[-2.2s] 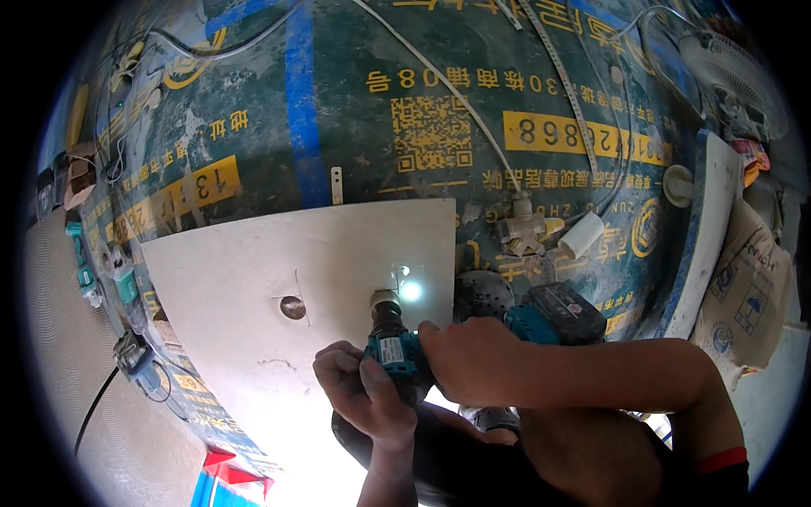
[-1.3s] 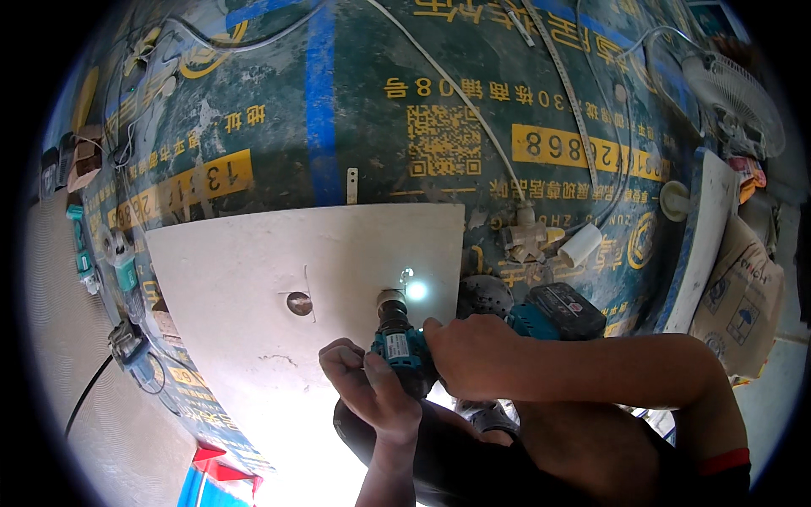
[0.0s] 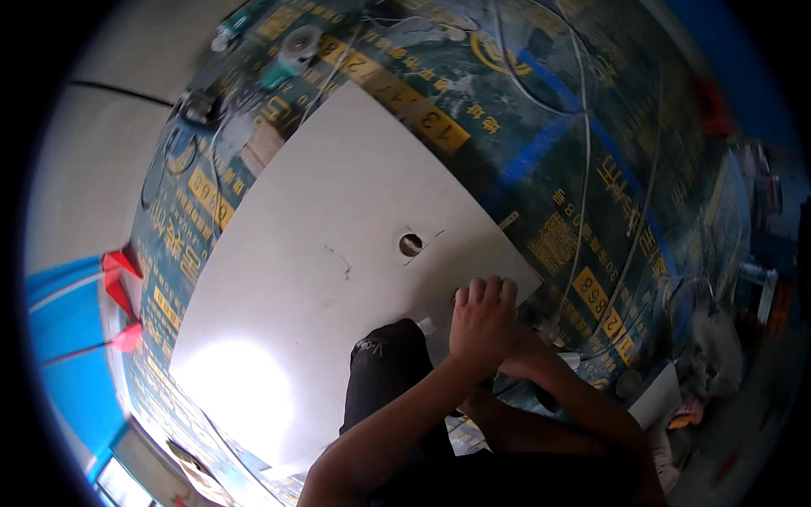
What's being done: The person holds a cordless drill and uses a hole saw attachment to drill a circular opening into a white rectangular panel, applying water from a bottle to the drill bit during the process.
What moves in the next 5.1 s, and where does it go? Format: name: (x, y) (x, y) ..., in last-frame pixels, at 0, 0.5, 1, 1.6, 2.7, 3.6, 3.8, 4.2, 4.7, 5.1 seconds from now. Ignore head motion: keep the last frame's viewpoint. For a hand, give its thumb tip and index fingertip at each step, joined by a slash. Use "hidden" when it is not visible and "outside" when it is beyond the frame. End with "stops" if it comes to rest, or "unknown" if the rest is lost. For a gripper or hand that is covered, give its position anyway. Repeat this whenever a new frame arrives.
left hand: (510, 314)/(509, 288) (525, 317)/(519, 304) (525, 314)/(517, 304) (525, 312)/(520, 299) (524, 308)/(516, 297) (521, 295)/(514, 279) (519, 297)/(512, 283) (523, 297)/(518, 283) (528, 298)/(522, 284) (530, 300)/(524, 286)
right hand: (482, 351)/(487, 336) (502, 355)/(502, 320) (503, 353)/(504, 324) (510, 346)/(507, 321) (520, 349)/(519, 317) (526, 347)/(519, 303) (524, 349)/(512, 305) (516, 346)/(510, 298) (525, 347)/(522, 302) (521, 346)/(514, 301)

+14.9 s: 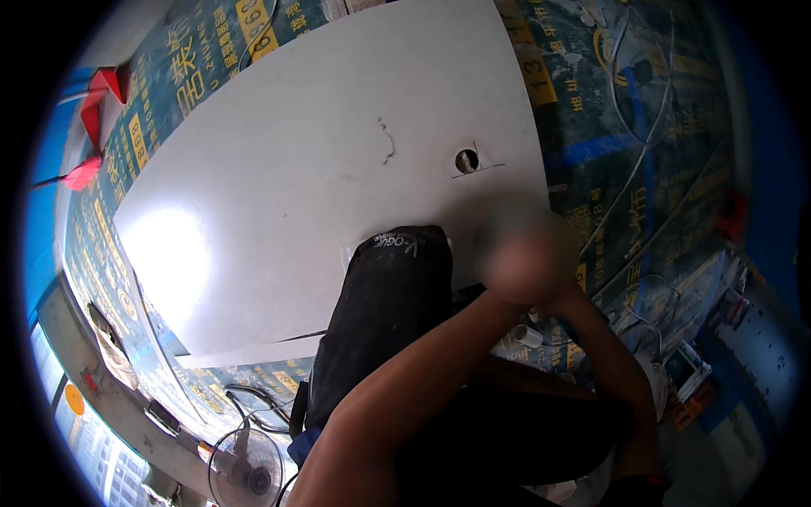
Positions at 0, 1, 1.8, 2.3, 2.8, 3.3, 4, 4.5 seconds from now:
clear plastic water bottle with green label: hidden (397, 255) (379, 246) (395, 248) (400, 260) (424, 253) hidden hidden
left hand: (528, 250)/(518, 229) (368, 246)/(364, 217) (377, 264)/(376, 234) (394, 284)/(389, 233) (392, 280)/(382, 242) (405, 236)/(391, 231) (551, 288)/(554, 267) (551, 266)/(548, 253)
right hand: (516, 296)/(525, 256) (501, 290)/(500, 276) (515, 290)/(518, 278) (520, 291)/(518, 280) (516, 290)/(518, 279) (514, 295)/(516, 281) (509, 305)/(510, 274) (517, 299)/(518, 263)

